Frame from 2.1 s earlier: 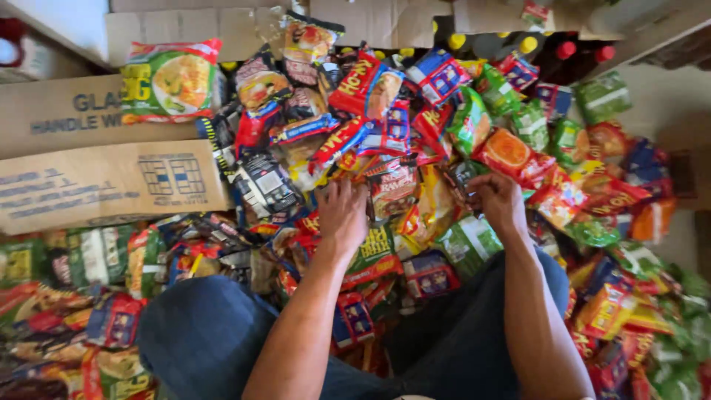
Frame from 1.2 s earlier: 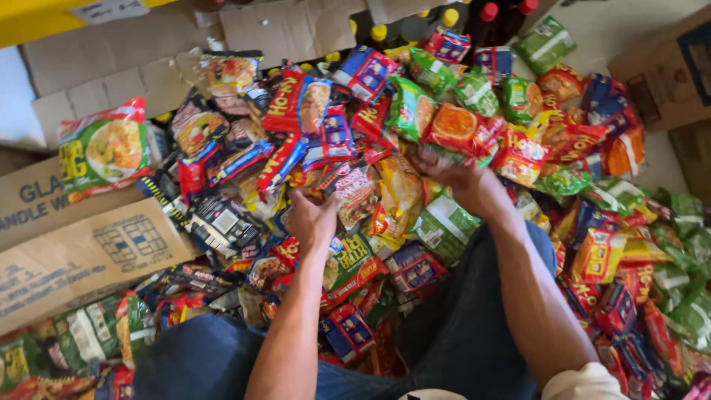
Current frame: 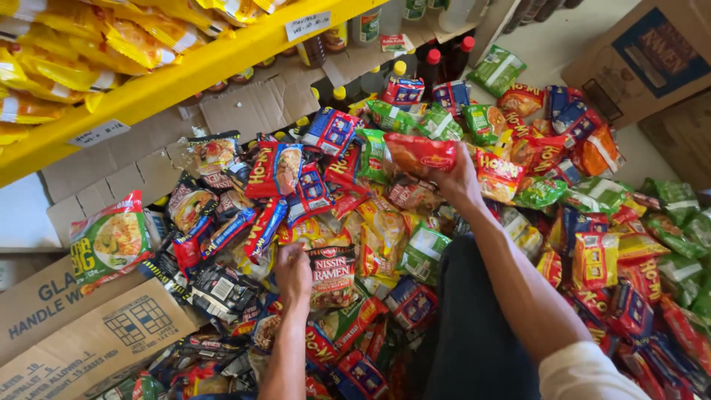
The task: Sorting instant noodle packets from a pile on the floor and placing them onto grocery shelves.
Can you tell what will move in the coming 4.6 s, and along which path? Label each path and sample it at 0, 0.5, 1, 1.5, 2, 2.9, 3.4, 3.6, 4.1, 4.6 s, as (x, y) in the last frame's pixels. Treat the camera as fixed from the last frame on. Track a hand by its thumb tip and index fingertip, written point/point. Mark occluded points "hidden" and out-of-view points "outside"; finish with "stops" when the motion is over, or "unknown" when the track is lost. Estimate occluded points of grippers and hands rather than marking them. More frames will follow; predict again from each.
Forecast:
red pancit canton packet: (422, 153) (359, 225) (356, 241) (338, 224) (218, 75) hidden hidden hidden hidden hidden
Nissin Ramen packet: (330, 276) (329, 280) (328, 285) (326, 293) stops
left hand: (303, 252)/(301, 246) (329, 226)/(317, 217) (333, 240)/(336, 226) (311, 239)/(312, 221) (147, 140)/(129, 116) unknown
right hand: (425, 165)/(441, 149) (377, 209)/(371, 197) (376, 215)/(366, 205) (360, 197)/(352, 189) (261, 124)/(262, 26) unknown

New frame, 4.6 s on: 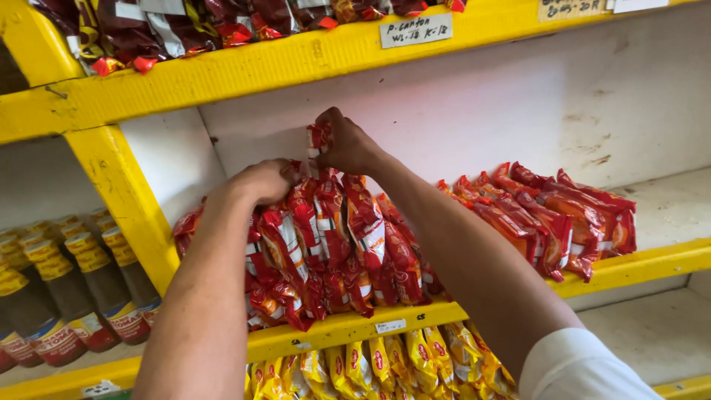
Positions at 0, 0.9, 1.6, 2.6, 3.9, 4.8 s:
red pancit canton packet: (320, 142) (314, 163) (316, 164) (316, 155) hidden hidden
left hand: (281, 185)/(286, 176) (297, 176)/(311, 151) (307, 175)/(312, 166) (319, 155)/(312, 155) outside outside
right hand: (315, 163)/(323, 121) (316, 179)/(321, 152) (324, 170)/(319, 163) (320, 163)/(319, 154) (537, 380)/(525, 363) outside

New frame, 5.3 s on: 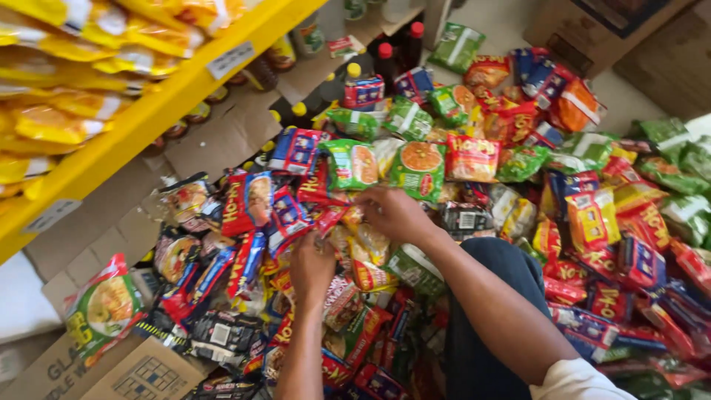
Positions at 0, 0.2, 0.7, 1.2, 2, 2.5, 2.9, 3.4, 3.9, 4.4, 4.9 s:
red and orange pancit canton packet: (577, 106) (577, 106) (577, 106) (577, 106) (577, 106) (577, 106) (577, 106) (589, 87) (630, 104) (532, 131) (484, 176)
left hand: (327, 241)/(318, 231) (334, 242)/(322, 227) (401, 242)/(400, 233) (473, 236)/(474, 223) (464, 242)/(452, 212) (455, 240)/(441, 212) (455, 236)/(442, 210) (458, 230)/(448, 206) stops
right hand: (364, 209)/(358, 201) (374, 218)/(371, 210) (402, 216)/(398, 203) (478, 200)/(477, 174) (490, 206)/(486, 197) (522, 186)/(527, 160) (546, 132)/(545, 131) (556, 103)/(597, 76) (641, 103)/(630, 105) (571, 97)/(554, 85) (507, 129)/(511, 110)

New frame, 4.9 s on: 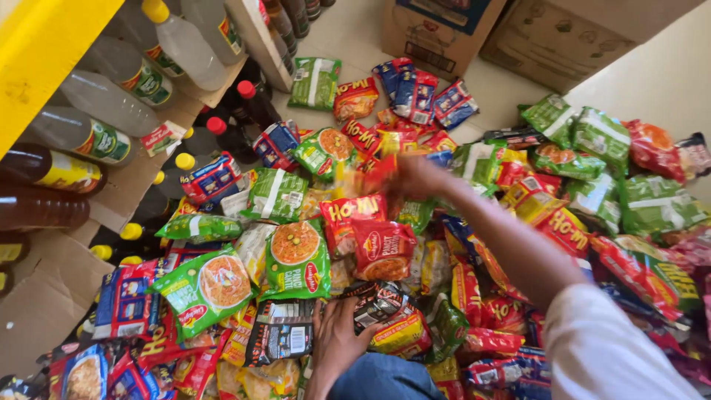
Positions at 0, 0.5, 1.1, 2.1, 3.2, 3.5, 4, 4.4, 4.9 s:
red and orange pancit canton packet: (383, 250) (392, 324) (387, 315) outside hidden hidden hidden hidden hidden
left hand: (379, 328)/(356, 298) (377, 337)/(359, 295) (375, 327)/(366, 309) outside unknown
right hand: (385, 194)/(384, 168) (420, 302)/(414, 273) (425, 337)/(413, 310) outside unknown

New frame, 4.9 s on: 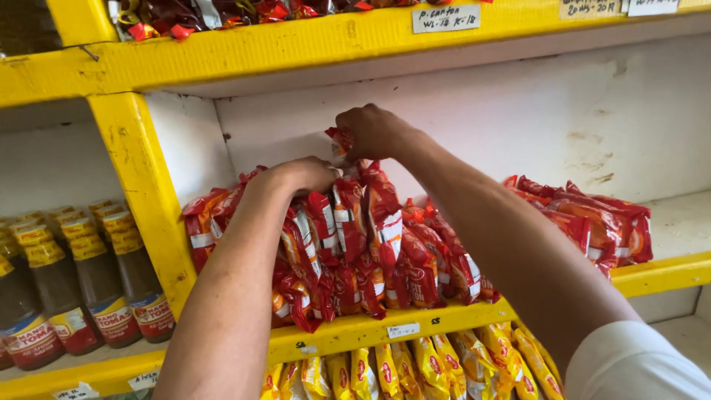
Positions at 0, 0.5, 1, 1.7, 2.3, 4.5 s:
red and orange pancit canton packet: (344, 147) (348, 169) hidden hidden hidden hidden
red noodle packet with white label: (384, 219) (384, 219) (384, 219) (401, 163) (373, 172) hidden
left hand: (339, 181)/(337, 177) (315, 176)/(325, 176) (369, 200)/(363, 174) (354, 161)/(338, 146) (356, 150)/(358, 135) outside
right hand: (346, 163)/(348, 135) (359, 172)/(351, 164) (365, 150)/(348, 134) (412, 135)/(390, 144) (359, 175)/(372, 150) unknown

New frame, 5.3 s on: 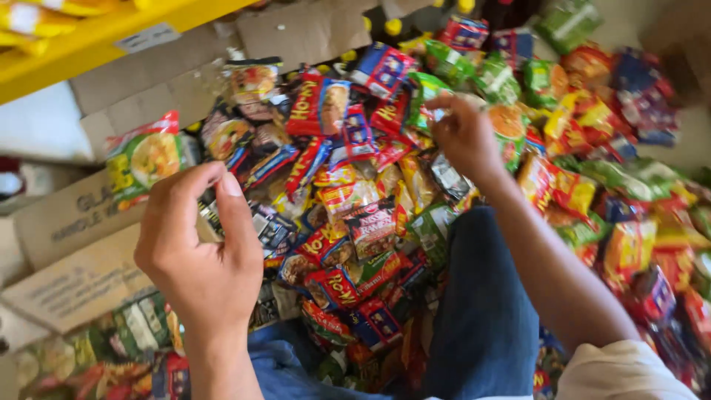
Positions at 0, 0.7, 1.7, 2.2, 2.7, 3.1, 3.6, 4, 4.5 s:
green noodle packet with white stripe: (433, 230) (433, 230) (433, 230) (433, 230) (433, 230) (419, 271) (432, 263) (432, 263) hidden
red and blue Ho-Mi packet: (390, 117) (408, 110) (406, 119) stops
yellow and red noodle packet: hidden hidden (508, 262) (508, 262) (508, 262) (508, 262) (508, 262) (482, 296) (460, 295)
left hand: (225, 174)/(219, 172) (161, 269)/(154, 266) (412, 286)/(410, 270) (411, 280)/(403, 269) (467, 301)/(486, 267) (427, 337)/(430, 310) (507, 279)/(537, 240) (462, 297)/(469, 290) (463, 272)/(463, 268)
right hand: (429, 119)/(426, 105) (423, 138)/(428, 110) (467, 222)/(462, 222) (522, 228)/(514, 222) (556, 234)/(547, 223) (584, 230)/(576, 217) (684, 232)/(682, 220) (694, 241)/(683, 228) (670, 237)/(655, 224)

